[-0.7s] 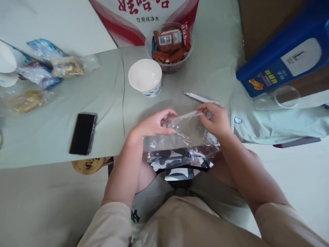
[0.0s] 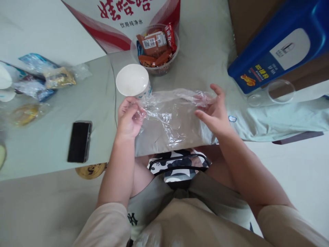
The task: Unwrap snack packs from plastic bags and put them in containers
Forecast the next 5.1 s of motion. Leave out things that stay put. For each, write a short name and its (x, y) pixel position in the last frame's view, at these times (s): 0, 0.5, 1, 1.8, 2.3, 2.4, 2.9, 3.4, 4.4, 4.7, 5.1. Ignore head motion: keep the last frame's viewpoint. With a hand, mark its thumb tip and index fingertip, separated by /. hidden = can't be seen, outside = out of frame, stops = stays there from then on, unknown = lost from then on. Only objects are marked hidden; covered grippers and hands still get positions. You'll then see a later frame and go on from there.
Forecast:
clear plastic wrapping sheet: (172, 113) (172, 119) (174, 120) (165, 123) (164, 116) (163, 116) (169, 118) (168, 156) (175, 116) (177, 111) (176, 115)
left hand: (140, 100)/(134, 105) (140, 99)/(138, 101) (126, 93)/(130, 107) (128, 111)/(118, 105) (121, 108)/(120, 106) (125, 110)/(121, 105) (136, 120)/(134, 122) (144, 111)/(139, 119) (171, 121)/(172, 118) (170, 121)/(172, 115) (165, 117)/(164, 112)
right hand: (192, 111)/(205, 88) (199, 101)/(203, 93) (201, 104)/(209, 86) (199, 116)/(196, 104) (201, 113)/(197, 106) (196, 117)/(195, 103) (204, 113)/(204, 114) (206, 115)/(192, 120) (181, 112)/(185, 114) (179, 116)/(184, 117) (185, 118)/(183, 111)

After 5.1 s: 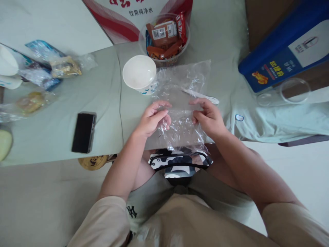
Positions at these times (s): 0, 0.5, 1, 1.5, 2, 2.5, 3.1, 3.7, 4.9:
clear plastic wrapping sheet: (181, 110) (183, 122) (181, 116) (176, 113) (178, 115) (179, 109) (180, 111) (179, 107) (183, 112)
left hand: (172, 112)/(170, 107) (160, 106)/(162, 115) (171, 115)/(170, 107) (167, 109)/(167, 109) (173, 115)/(166, 112) (164, 109)/(165, 105) (167, 114)/(162, 109) (164, 107)/(155, 101) (178, 113)/(174, 110)
right hand: (190, 114)/(189, 106) (203, 102)/(195, 106) (196, 109)/(200, 92) (186, 114)/(190, 115) (187, 110)/(192, 113) (193, 108)/(191, 106) (192, 108)/(199, 106) (188, 113)/(193, 113) (187, 111)/(185, 111)

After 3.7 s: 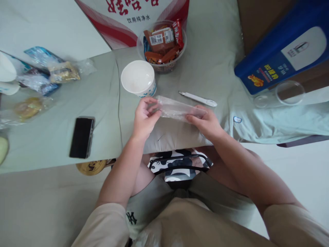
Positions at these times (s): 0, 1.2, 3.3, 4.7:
clear plastic wrapping sheet: (177, 110) (182, 115) hidden hidden
clear round tub of snacks: (162, 46) (162, 46) (169, 47) (214, 50)
left hand: (162, 111)/(154, 104) (177, 117)/(173, 113) (164, 71)/(168, 57) (151, 95)/(149, 89)
right hand: (187, 116)/(191, 116) (186, 114)/(183, 114) (185, 111)/(185, 116) (203, 98)/(201, 94)

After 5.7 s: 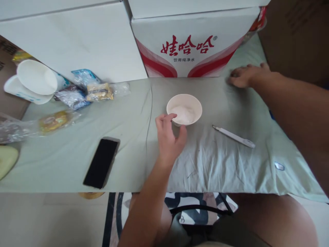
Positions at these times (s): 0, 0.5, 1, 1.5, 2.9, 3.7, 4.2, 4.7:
white square bowl: hidden hidden hidden hidden (60, 82) (26, 94) (87, 83) (154, 70)
yellow snack packs: (99, 92) (99, 92) (99, 92) (101, 104) (109, 111) stops
clear plastic wrapping sheet: (107, 91) (107, 91) (107, 94) (109, 103) (117, 116) stops
bunch of plastic-wrapped gold snacks: (22, 57) (22, 57) (22, 57) (22, 57) (22, 57) outside (59, 90) (59, 90)
left hand: (180, 126)/(177, 117) (156, 133)/(145, 142) (124, 139)/(113, 153) (110, 141)/(105, 156) (92, 142)/(99, 154) (95, 146)/(97, 155) (98, 149)/(94, 159) (115, 144)/(108, 155)

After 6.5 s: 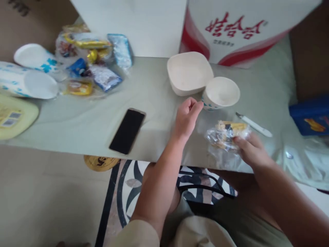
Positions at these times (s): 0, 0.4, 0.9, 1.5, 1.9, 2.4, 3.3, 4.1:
yellow snack packs: (229, 134) (221, 122) (220, 127) (223, 126) (225, 123) (221, 116) (211, 107) (217, 130)
clear plastic wrapping sheet: (227, 142) (224, 135) (223, 134) (223, 127) (226, 124) (222, 116) (212, 107) (214, 130)
left hand: (209, 105)/(197, 113) (243, 116)/(229, 113) (239, 125)/(228, 120) (236, 136)/(224, 116) (245, 138)/(231, 111) (234, 130)/(224, 108) (230, 121)/(211, 102) (200, 117)/(200, 115)
right hand: (232, 136)/(224, 130) (245, 123)/(234, 117) (242, 139)/(240, 139) (239, 132)/(234, 115) (234, 129)/(236, 124) (249, 123)/(249, 118) (248, 127)/(241, 126) (251, 133)/(244, 133)

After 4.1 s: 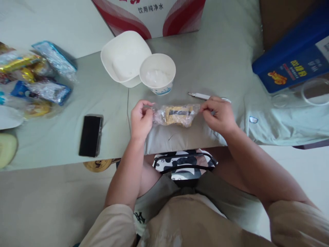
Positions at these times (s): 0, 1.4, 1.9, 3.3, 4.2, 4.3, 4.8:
yellow snack packs: (178, 115) (173, 112) (177, 112) (120, 65) (125, 71) stops
clear plastic wrapping sheet: (176, 115) (172, 124) (156, 128) (147, 135) (155, 133) (160, 138) (170, 121)
left hand: (151, 108)/(149, 105) (161, 109)/(158, 113) (127, 100)/(124, 111) (122, 110)/(115, 120) (111, 137)/(125, 139) (121, 129)/(133, 138) (122, 94)/(138, 103)
right hand: (204, 110)/(198, 112) (178, 123)/(173, 104) (173, 124)/(173, 108) (127, 75)/(123, 65) (175, 132)/(181, 101) (175, 136)/(183, 96) (196, 102)/(201, 107)

